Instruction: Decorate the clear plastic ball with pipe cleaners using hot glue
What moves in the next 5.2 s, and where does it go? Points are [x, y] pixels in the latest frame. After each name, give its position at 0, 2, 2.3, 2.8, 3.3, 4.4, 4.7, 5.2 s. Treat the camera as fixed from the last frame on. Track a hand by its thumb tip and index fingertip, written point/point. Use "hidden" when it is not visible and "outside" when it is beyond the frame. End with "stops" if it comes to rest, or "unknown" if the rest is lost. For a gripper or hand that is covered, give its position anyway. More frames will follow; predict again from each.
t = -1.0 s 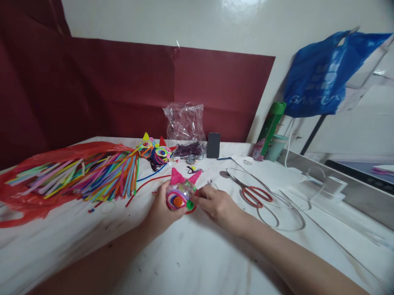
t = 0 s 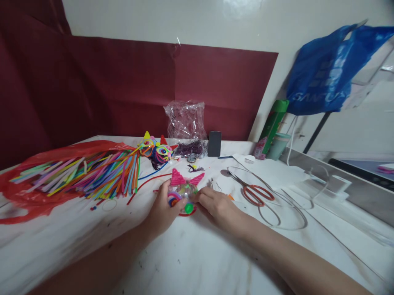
light purple pipe cleaner: [182, 196] [232, 191] [235, 197] [234, 197] [235, 199] [195, 191] stops
right hand: [197, 203]/[194, 206] [197, 200]/[195, 205] [197, 198]/[195, 203] [197, 199]/[196, 203] [196, 198]/[195, 203] [198, 191]/[200, 194] stops

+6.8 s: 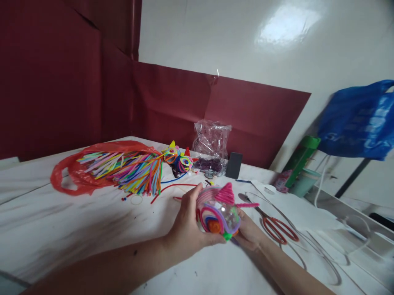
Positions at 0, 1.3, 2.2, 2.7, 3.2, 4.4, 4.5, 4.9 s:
clear plastic ball decorated with pink ears: [217, 215] [205, 203] [206, 203] [206, 205] [207, 204] stops
light purple pipe cleaner: [223, 221] [218, 211] [220, 204] [224, 210] [204, 207] [263, 236] [262, 232] [261, 229]
left hand: [224, 240]/[200, 186] [199, 202]/[201, 190] [208, 212]/[201, 188] [212, 218]/[201, 191] [212, 219]/[201, 192] [206, 205]/[203, 190] [206, 205]/[202, 190] [206, 210]/[202, 190]
right hand: [224, 217]/[221, 217] [220, 213]/[224, 214] [223, 209]/[226, 210] [221, 212]/[219, 210] [221, 217]/[213, 215] stops

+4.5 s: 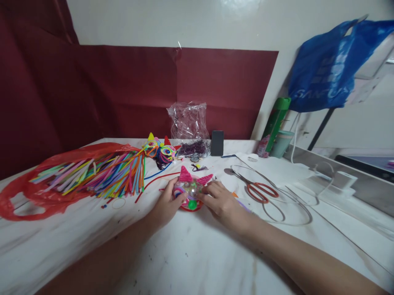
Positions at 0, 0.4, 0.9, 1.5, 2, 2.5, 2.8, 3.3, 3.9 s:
left hand: [187, 192]/[183, 177] [188, 196]/[183, 178] [188, 197]/[183, 178] [190, 198]/[182, 177] [188, 194]/[183, 177] [188, 200]/[182, 178] [188, 200]/[182, 177] [189, 198]/[184, 178] [189, 195]/[184, 179]

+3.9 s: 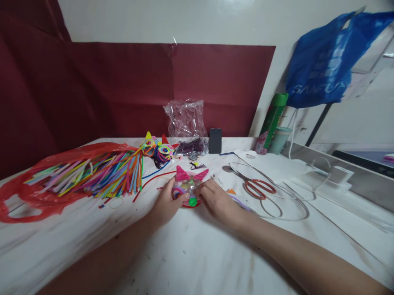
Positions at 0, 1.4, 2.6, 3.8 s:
light purple pipe cleaner: [235, 200] [238, 199] [237, 199] [190, 191]
right hand: [201, 195]/[197, 200] [198, 194]/[199, 198] [200, 195]/[201, 195] [196, 193]/[199, 179]

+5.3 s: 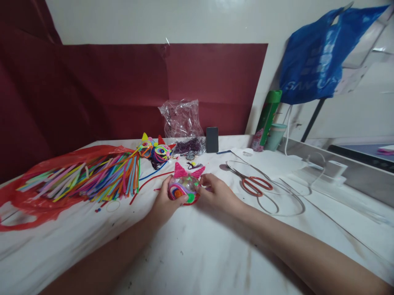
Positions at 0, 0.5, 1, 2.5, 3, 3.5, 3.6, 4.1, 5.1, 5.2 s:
light purple pipe cleaner: [204, 188] [185, 189] [185, 189] [231, 189] [233, 193] [231, 189] [229, 187] [234, 191] [231, 193] [231, 194]
right hand: [197, 188]/[199, 187] [201, 190]/[200, 192] [198, 190]/[199, 195] [195, 197]/[189, 197] [198, 191]/[194, 196] [198, 193]/[194, 197] [197, 193]/[194, 198] [196, 193]/[192, 194] stops

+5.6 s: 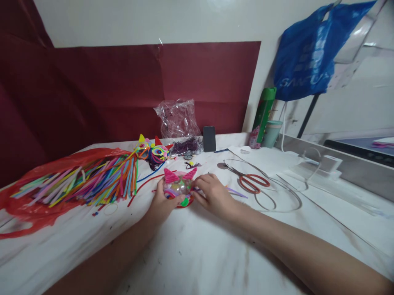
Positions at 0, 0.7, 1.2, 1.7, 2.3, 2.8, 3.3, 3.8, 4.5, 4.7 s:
clear plastic ball decorated with pink ears: [179, 188] [180, 189] [179, 187] [179, 188] [178, 187] [178, 188] [177, 187] [175, 187] [174, 180] [175, 180]
light purple pipe cleaner: [231, 191] [227, 187] [195, 191] [222, 187] [222, 186] [224, 189] [219, 182] [222, 188] [186, 193] [214, 185]
left hand: [183, 194]/[171, 178] [186, 199]/[169, 176] [183, 192]/[172, 177] [182, 194]/[171, 177] [181, 193]/[172, 177] [183, 194]/[174, 179] [182, 193]/[174, 180] [180, 192]/[170, 179] [179, 191]/[159, 167] [180, 193]/[163, 172]
right hand: [192, 191]/[192, 190] [193, 198]/[196, 203] [193, 192]/[190, 190] [193, 193]/[190, 195] [190, 195]/[187, 195] [190, 196]/[188, 198] [190, 196]/[186, 197] [190, 196]/[186, 196] [186, 196]/[186, 202] [190, 196]/[187, 203]

